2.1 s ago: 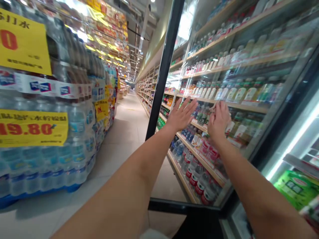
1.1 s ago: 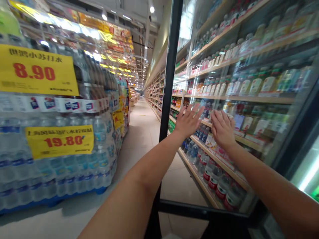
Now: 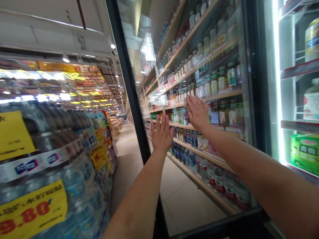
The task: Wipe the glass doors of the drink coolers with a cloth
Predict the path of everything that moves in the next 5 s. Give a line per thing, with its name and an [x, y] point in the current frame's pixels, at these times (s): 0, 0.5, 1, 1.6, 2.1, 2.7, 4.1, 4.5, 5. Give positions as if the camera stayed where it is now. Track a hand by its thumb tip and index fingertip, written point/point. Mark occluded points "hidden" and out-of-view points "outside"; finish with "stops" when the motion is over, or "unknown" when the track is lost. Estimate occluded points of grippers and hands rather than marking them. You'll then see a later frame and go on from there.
small pale cloth: [197, 105] [201, 103] [186, 113] [198, 99] [189, 107] [194, 101] [196, 117] [194, 116] [199, 109]
right hand: [189, 110]/[185, 98] [193, 108]/[190, 97] [182, 117]/[174, 108] [193, 105]/[190, 93] [186, 111]/[179, 101] [189, 108]/[183, 96] [191, 121]/[183, 112] [191, 121]/[182, 111] [194, 116]/[188, 104]

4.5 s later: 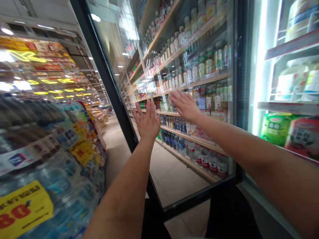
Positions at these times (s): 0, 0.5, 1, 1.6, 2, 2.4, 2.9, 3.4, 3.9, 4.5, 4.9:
small pale cloth: [180, 101] [185, 93] [185, 94] [178, 102] [181, 100] [179, 114] [184, 105] [171, 116] [175, 126] [159, 144] [153, 121]
left hand: [158, 115]/[152, 102] [158, 115]/[152, 102] [158, 114]/[152, 101] [158, 115]/[152, 102] [158, 115]/[152, 102] [158, 115]/[152, 102] [158, 115]/[152, 102] [177, 130]/[182, 119] [182, 133]/[185, 130] [160, 148]/[167, 137] [161, 128]/[160, 115]
right hand: [177, 106]/[168, 96] [180, 101]/[174, 88] [181, 101]/[176, 88] [175, 108]/[165, 99] [178, 106]/[168, 96] [177, 120]/[166, 113] [179, 112]/[171, 103] [169, 124]/[165, 109] [195, 116]/[198, 105] [196, 118]/[199, 107] [196, 118]/[199, 108]

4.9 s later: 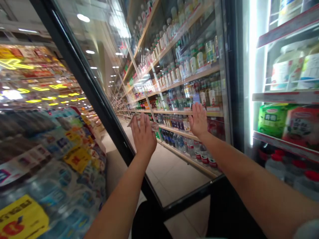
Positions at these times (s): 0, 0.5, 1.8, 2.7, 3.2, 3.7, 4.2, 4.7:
small pale cloth: [143, 124] [156, 120] [164, 116] [158, 103] [159, 86] [160, 80] [165, 73] [155, 79]
left hand: [152, 130]/[150, 117] [162, 128]/[166, 117] [166, 125]/[173, 117] [162, 116]/[169, 102] [153, 106]/[143, 88] stops
right hand: [190, 116]/[192, 105] [190, 117]/[192, 106] [191, 118]/[193, 106] [189, 114]/[190, 101] [155, 100]/[148, 88] [157, 97]/[150, 76] [160, 83]/[156, 63] [153, 92]/[146, 76]

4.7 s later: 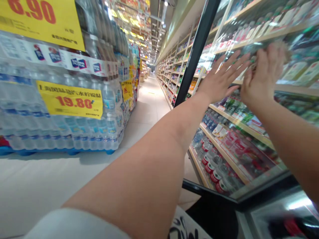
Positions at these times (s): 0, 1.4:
small pale cloth: [273, 58] [308, 57]
right hand: [251, 72]/[265, 47] [282, 65]/[309, 39]

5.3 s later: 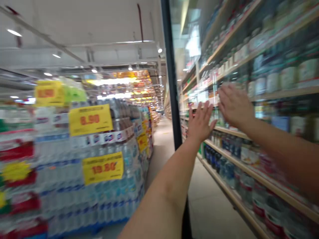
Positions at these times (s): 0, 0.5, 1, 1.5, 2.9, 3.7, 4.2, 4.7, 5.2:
small pale cloth: [231, 95] [240, 88] [233, 98] [226, 97] [227, 103] [199, 109] [216, 117] [217, 148] [214, 114]
left hand: [219, 120]/[214, 106] [216, 119]/[213, 104] [215, 119]/[212, 104] [214, 118]/[207, 104] [210, 118]/[208, 104] [212, 119]/[209, 104] [215, 127]/[222, 115] [218, 159]/[225, 148] [224, 128]/[226, 114]
right hand: [219, 103]/[219, 90] [225, 100]/[224, 86] [223, 104]/[219, 92] [217, 108]/[212, 97] [222, 112]/[216, 99] [231, 112]/[233, 96] [239, 111]/[242, 95] [246, 121]/[249, 105] [247, 122]/[250, 107]

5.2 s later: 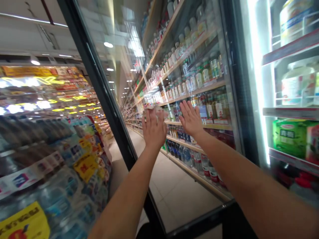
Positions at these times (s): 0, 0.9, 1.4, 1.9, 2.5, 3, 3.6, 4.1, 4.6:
small pale cloth: [155, 114] [155, 108] [166, 116] [164, 118] [137, 96] [130, 95] [153, 102] [138, 80] [130, 78]
left hand: [166, 125]/[164, 113] [166, 122]/[165, 109] [169, 125]/[172, 113] [167, 125]/[172, 114] [151, 110]/[148, 96] [144, 107]/[140, 92] [155, 112]/[160, 102] [150, 92]/[148, 78] [146, 94]/[144, 75]
right hand: [180, 116]/[180, 103] [181, 116]/[180, 104] [181, 117]/[180, 105] [181, 117]/[180, 105] [182, 118]/[180, 105] [195, 104]/[200, 92] [197, 108]/[200, 95] stops

